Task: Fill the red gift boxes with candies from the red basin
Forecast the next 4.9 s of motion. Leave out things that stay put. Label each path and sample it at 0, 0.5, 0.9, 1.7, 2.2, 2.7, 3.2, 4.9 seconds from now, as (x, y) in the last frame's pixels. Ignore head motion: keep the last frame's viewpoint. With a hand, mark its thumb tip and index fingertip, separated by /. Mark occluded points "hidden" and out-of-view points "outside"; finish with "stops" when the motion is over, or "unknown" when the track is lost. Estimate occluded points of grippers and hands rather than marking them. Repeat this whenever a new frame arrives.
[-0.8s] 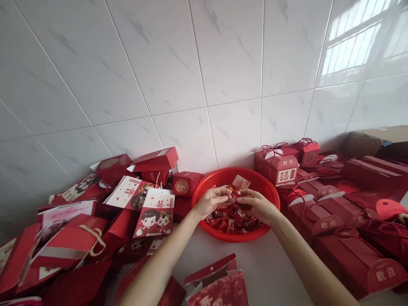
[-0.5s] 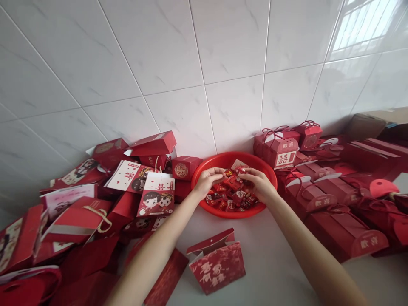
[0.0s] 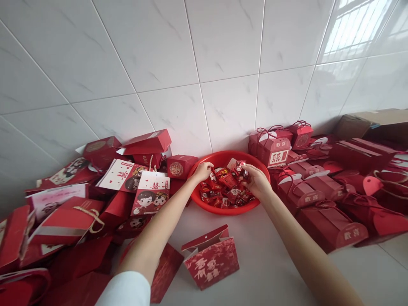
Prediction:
handful of red wrapped candies: (242, 171) (253, 168) (253, 168) (252, 169) (252, 169) (250, 169) stops
left hand: (216, 166)/(215, 165) (230, 179)/(230, 173) (226, 179)/(232, 176) (216, 167)/(227, 165) (219, 174)/(226, 172) (225, 175)/(223, 173) (220, 178)/(219, 172) unknown
right hand: (240, 166)/(243, 166) (253, 162)/(255, 163) (254, 163)/(256, 164) (254, 163)/(255, 164) (252, 162)/(255, 163) (251, 163)/(253, 163) (249, 163)/(252, 164) (246, 164)/(249, 164)

